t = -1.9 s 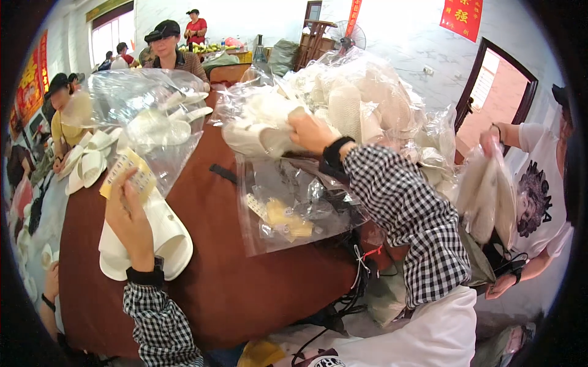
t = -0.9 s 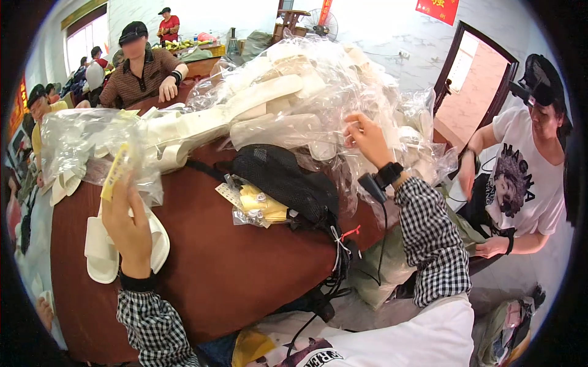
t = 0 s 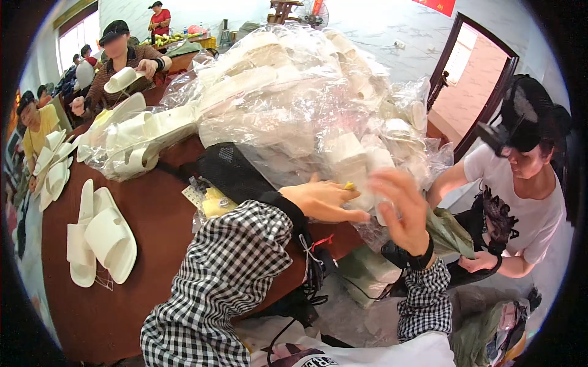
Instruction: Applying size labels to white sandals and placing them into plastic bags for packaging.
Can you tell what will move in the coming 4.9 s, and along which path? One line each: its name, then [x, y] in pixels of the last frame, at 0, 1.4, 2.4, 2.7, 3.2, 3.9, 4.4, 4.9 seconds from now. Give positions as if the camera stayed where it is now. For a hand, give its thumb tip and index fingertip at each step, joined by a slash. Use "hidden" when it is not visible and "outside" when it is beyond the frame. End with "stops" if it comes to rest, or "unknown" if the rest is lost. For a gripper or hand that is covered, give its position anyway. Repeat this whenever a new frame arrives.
yellow size sticker sheet: [349, 186] [310, 169] [301, 165] [254, 162] [163, 185] [202, 176] [278, 114] [235, 154]
clear plastic bag: [294, 147] [324, 199] [324, 199] [324, 199] [324, 199] [324, 199] hidden hidden
clear plastic bag: [354, 165] [354, 165] [354, 165] [354, 165] [362, 186] [447, 178] [291, 219] [255, 151]
pair of white slide sandals: [356, 165] [356, 165] [356, 165] [356, 165] [359, 180] [450, 180] [372, 183] [275, 31]
left hand: [362, 219]/[353, 200] [303, 185]/[304, 181] [299, 184]/[299, 180] [252, 186]/[270, 163] [164, 203]/[172, 184] [213, 202]/[217, 171] [289, 129]/[288, 121] [230, 146]/[234, 152]
right hand: [380, 198]/[378, 166] [327, 201]/[321, 179] [384, 219]/[376, 202] [452, 214]/[449, 208] [363, 178]/[367, 179] [461, 194]/[467, 182] [434, 177]/[442, 150] [420, 80]/[417, 56]

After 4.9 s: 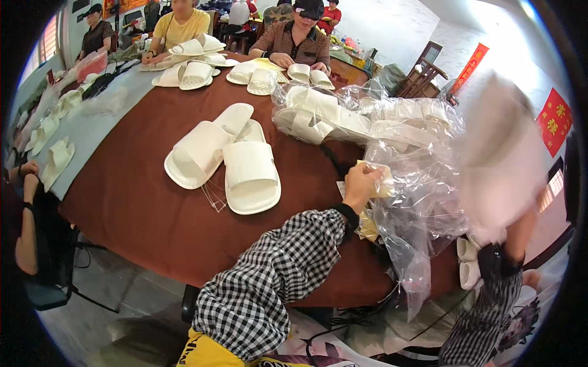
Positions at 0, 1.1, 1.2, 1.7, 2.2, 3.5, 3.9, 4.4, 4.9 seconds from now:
yellow size sticker sheet: [377, 179] [357, 166] [355, 164] [354, 158] [365, 167] [419, 233] [436, 194] [434, 206] [434, 199]
clear plastic bag: [418, 193] [421, 157] [418, 160] [420, 163] [429, 197] [475, 222] [453, 227] stops
pair of white slide sandals: [501, 156] [165, 140] stops
left hand: [379, 171]/[375, 176] [353, 154]/[357, 158] [351, 153]/[354, 156] [345, 144]/[349, 144] [363, 158]/[365, 164] [424, 227]/[418, 231] [423, 204]/[427, 198] [424, 217]/[427, 214] [426, 209]/[427, 205]
right hand: [518, 208]/[523, 192] [426, 252]/[438, 216] [406, 257]/[422, 218] [421, 259]/[424, 233] [429, 270]/[434, 232] [430, 257]/[442, 224] [429, 265]/[422, 257] [418, 257]/[419, 234] [410, 265]/[407, 251]

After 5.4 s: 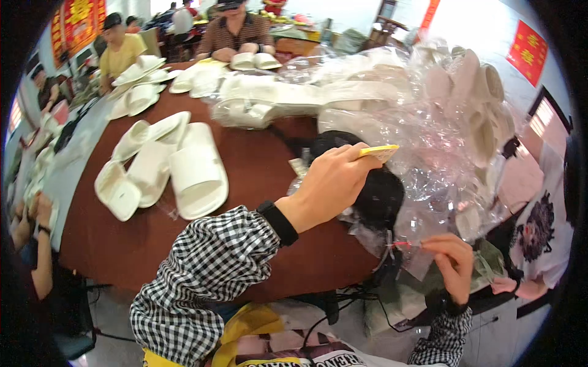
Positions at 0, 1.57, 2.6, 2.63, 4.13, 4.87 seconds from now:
yellow size sticker sheet: [379, 151] [182, 151] [173, 159] [165, 153] [299, 164] [247, 240]
white slide sandal: [198, 171] [243, 174] [244, 249] stops
white slide sandal: [153, 163] [182, 195] [315, 173] stops
bagged pair of white sandals: hidden hidden [442, 258] [442, 258] [343, 304] hidden
left hand: [363, 174]/[374, 163] [186, 185]/[193, 137] [190, 195]/[170, 154] [177, 188]/[156, 146] [291, 221]/[299, 165] [261, 323]/[265, 273]
right hand: [432, 254]/[423, 244] [270, 182]/[256, 148] [245, 207]/[243, 194] [238, 232]/[239, 218] [353, 308]/[350, 308] [320, 257]/[319, 255]

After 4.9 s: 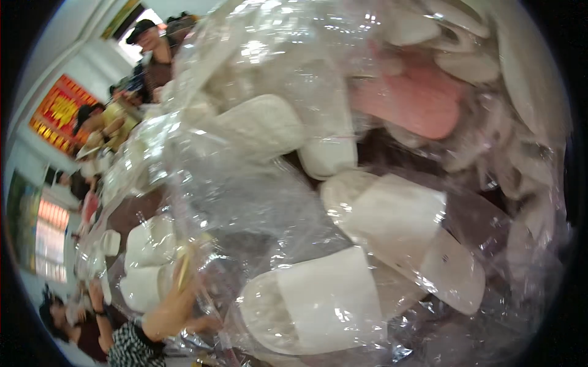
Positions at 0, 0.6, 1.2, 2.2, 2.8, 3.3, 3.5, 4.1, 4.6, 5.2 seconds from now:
yellow size sticker sheet: [187, 266] [183, 247] [193, 238] [138, 255] [132, 222] [140, 222] stops
bagged pair of white sandals: hidden hidden hidden [496, 352] hidden hidden hidden [87, 127] [109, 183] [109, 183]
left hand: [207, 325]/[202, 290] [208, 306]/[199, 255] [212, 297]/[205, 244] [153, 294]/[139, 260] [133, 233]/[132, 212] [141, 232]/[141, 213] stops
right hand: [357, 233]/[359, 230] [355, 251]/[357, 249] [366, 260]/[365, 260] unknown

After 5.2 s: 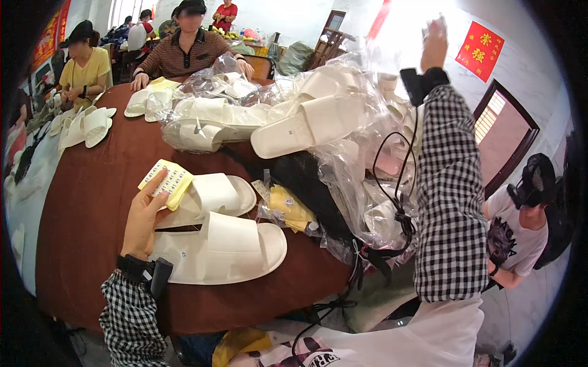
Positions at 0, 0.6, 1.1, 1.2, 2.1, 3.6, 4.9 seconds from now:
yellow size sticker sheet: [166, 183] [235, 155] [218, 176] [205, 173] [207, 178] [209, 178] [166, 158]
bagged pair of white sandals: hidden hidden hidden hidden [493, 225] [493, 225] [386, 61]
clear plastic bag: hidden [246, 62] [254, 142] [251, 145] [260, 136] [262, 131] [176, 87]
left hand: [167, 192]/[169, 172] [253, 211]/[252, 154] [218, 195]/[215, 189] [212, 193]/[209, 189] [210, 199]/[208, 194] [210, 198]/[211, 193] [155, 162]/[162, 165]
right hand: [429, 23]/[431, 17] [324, 213]/[295, 210] [432, 209]/[429, 178] [494, 211]/[496, 186] [416, 233]/[425, 208] [432, 276]/[427, 266] [422, 62]/[430, 47]

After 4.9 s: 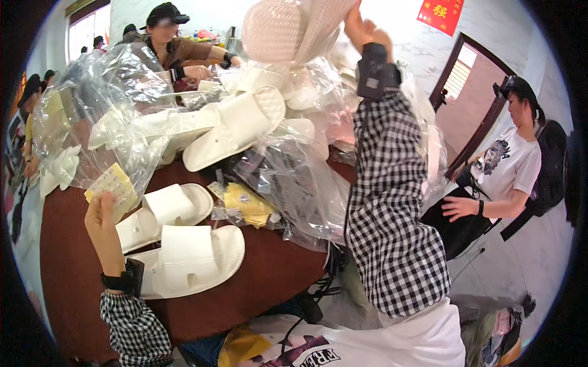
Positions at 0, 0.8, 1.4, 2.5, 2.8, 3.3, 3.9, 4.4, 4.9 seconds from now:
yellow size sticker sheet: [112, 191] [113, 205] [109, 208] [243, 141] [229, 89] outside [380, 177] [336, 85] [284, 12]
bagged pair of white sandals: [294, 32] [250, 70] [250, 14] hidden hidden hidden hidden hidden hidden
clear plastic bag: [106, 124] [85, 140] [88, 147] [219, 79] [253, 72] [378, 53] [527, 197] [355, 180] [341, 174]
left hand: [104, 198]/[111, 199] [110, 209]/[119, 215] [107, 217]/[114, 219] [255, 164]/[236, 173] [248, 138]/[238, 94] outside [365, 199]/[386, 192] [360, 141]/[373, 135] [281, 24]/[292, 13]
right hand: [340, 23]/[346, 7] [266, 9]/[246, 2] outside [270, 119]/[264, 103] [335, 83]/[325, 72] [525, 93]/[517, 72] [495, 245]/[485, 214] [388, 237]/[390, 224] [382, 228]/[391, 218]

